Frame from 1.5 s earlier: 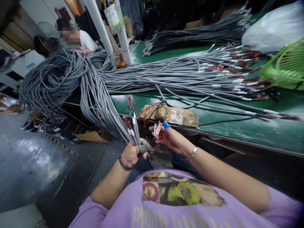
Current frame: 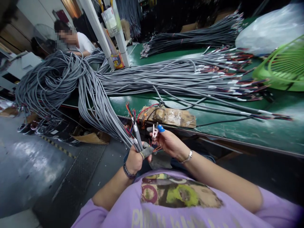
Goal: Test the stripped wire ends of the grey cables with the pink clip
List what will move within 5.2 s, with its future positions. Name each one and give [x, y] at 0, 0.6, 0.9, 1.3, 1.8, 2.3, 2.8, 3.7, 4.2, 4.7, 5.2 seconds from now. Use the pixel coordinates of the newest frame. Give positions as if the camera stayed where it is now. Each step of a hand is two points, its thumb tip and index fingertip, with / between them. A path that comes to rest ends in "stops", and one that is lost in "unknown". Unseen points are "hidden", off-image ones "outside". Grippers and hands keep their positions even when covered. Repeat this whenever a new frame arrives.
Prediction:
bunch of grey cables with stripped ends: [135, 140] [139, 137] [137, 140] [135, 141] [138, 140] [135, 142] [139, 140] [145, 147] [137, 143] [138, 143] [135, 141]
left hand: [153, 147]/[150, 155] [155, 142]/[151, 150] [154, 146]/[150, 154] [151, 145]/[151, 153] [154, 143]/[152, 153] [151, 144]/[151, 154] [153, 143]/[153, 153] [161, 153]/[156, 158] [152, 146]/[153, 156] [152, 147]/[153, 158] [152, 145]/[150, 156]
right hand: [156, 125]/[153, 132] [157, 122]/[152, 129] [162, 120]/[152, 129] [158, 123]/[153, 131] [160, 121]/[153, 130] [158, 125]/[153, 131] [157, 124]/[153, 130] [152, 149]/[154, 150] [153, 145]/[158, 148] [151, 143]/[154, 147] [157, 134]/[155, 138]

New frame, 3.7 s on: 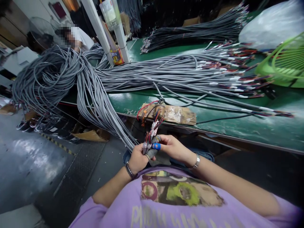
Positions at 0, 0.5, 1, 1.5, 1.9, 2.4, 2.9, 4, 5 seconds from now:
bunch of grey cables with stripped ends: [144, 144] [137, 140] [137, 141] [135, 139] [138, 140] [136, 134] [138, 134] [136, 136] [139, 142]
left hand: [160, 150]/[155, 155] [151, 143]/[153, 153] [152, 144]/[153, 155] [151, 142]/[150, 153] [152, 143]/[152, 155] [153, 139]/[150, 146] [155, 139]/[151, 148] [152, 137]/[152, 149] [153, 145]/[153, 155]
right hand: [152, 146]/[154, 147] [152, 142]/[157, 145] [151, 140]/[154, 144] [157, 131]/[155, 136] [151, 138]/[155, 141] [156, 126]/[155, 132] [157, 119]/[152, 126] [157, 120]/[153, 126] [151, 143]/[155, 146]

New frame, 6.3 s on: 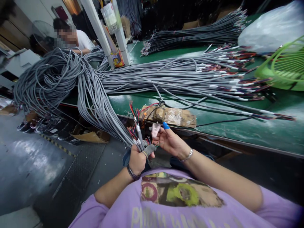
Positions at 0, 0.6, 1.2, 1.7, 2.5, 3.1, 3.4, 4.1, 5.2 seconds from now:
left hand: [154, 144]/[153, 155] [150, 140]/[152, 151] [153, 145]/[153, 154] [149, 144]/[151, 152] [151, 142]/[149, 152] [155, 141]/[151, 148] [156, 141]/[152, 148] [152, 142]/[152, 153] [152, 145]/[151, 155]
right hand: [162, 121]/[155, 129] [156, 123]/[152, 128] [151, 144]/[153, 145] [150, 142]/[153, 146] [158, 125]/[155, 132] [158, 124]/[153, 129] [158, 123]/[153, 130] [159, 125]/[154, 130] [161, 122]/[154, 130]

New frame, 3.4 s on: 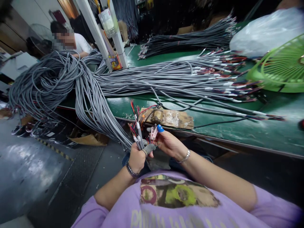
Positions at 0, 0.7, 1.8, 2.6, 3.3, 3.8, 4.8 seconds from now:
bunch of grey cables with stripped ends: [138, 139] [136, 142] [136, 145] [132, 141] [134, 142] [142, 150] [136, 141]
left hand: [154, 144]/[150, 151] [151, 145]/[151, 156] [151, 147]/[150, 158] [149, 141]/[150, 153] [149, 144]/[149, 155] [157, 152]/[154, 160] [152, 144]/[154, 153]
right hand: [156, 126]/[152, 132] [157, 127]/[152, 132] [159, 124]/[153, 132] [159, 127]/[156, 136] [160, 127]/[152, 134] [151, 148]/[153, 150] [156, 126]/[150, 132]

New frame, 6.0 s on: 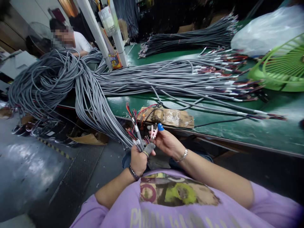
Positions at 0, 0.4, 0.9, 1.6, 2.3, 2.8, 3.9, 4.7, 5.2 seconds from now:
bunch of grey cables with stripped ends: [137, 141] [137, 143] [126, 145] [144, 155] [130, 160] [110, 169] [114, 164] [130, 144] [145, 152]
single grey cable: hidden hidden hidden hidden [154, 153] [146, 165] [130, 159] [150, 147] hidden
left hand: [152, 143]/[153, 153] [152, 144]/[153, 153] [143, 146]/[146, 146] [159, 161]/[155, 160] [144, 163]/[148, 161] [121, 167]/[127, 163] [129, 168]/[128, 160] [151, 152]/[155, 152] [156, 160]/[154, 164]
right hand: [157, 123]/[152, 129] [160, 123]/[153, 129] [165, 132]/[161, 137] [160, 159]/[157, 159] [153, 159]/[148, 156] [156, 160]/[151, 158] [144, 160]/[142, 160] [146, 164]/[145, 164] [156, 151]/[160, 153]

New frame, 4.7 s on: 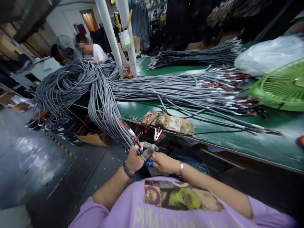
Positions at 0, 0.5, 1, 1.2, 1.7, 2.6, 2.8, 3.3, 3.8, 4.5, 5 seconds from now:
bunch of grey cables with stripped ends: [135, 142] [148, 151] [145, 149] [137, 147] [140, 146] [137, 143] [142, 140] [142, 140] [142, 141] [139, 139] [140, 138]
left hand: [154, 149]/[157, 151] [158, 159]/[155, 164] [157, 155]/[154, 159] [150, 149]/[150, 154] [154, 151]/[153, 158] [152, 149]/[149, 152] [157, 148]/[154, 153] [157, 147]/[154, 153] [157, 148]/[153, 155] [156, 147]/[153, 152] [155, 147]/[153, 151]
right hand: [148, 164]/[147, 164] [158, 150]/[161, 154] [153, 150]/[158, 153] [153, 150]/[157, 153] [150, 146]/[152, 150] [163, 133]/[158, 141] [160, 129]/[156, 137] [160, 126]/[154, 133] [164, 126]/[154, 135] [160, 128]/[154, 135] [159, 128]/[155, 133]

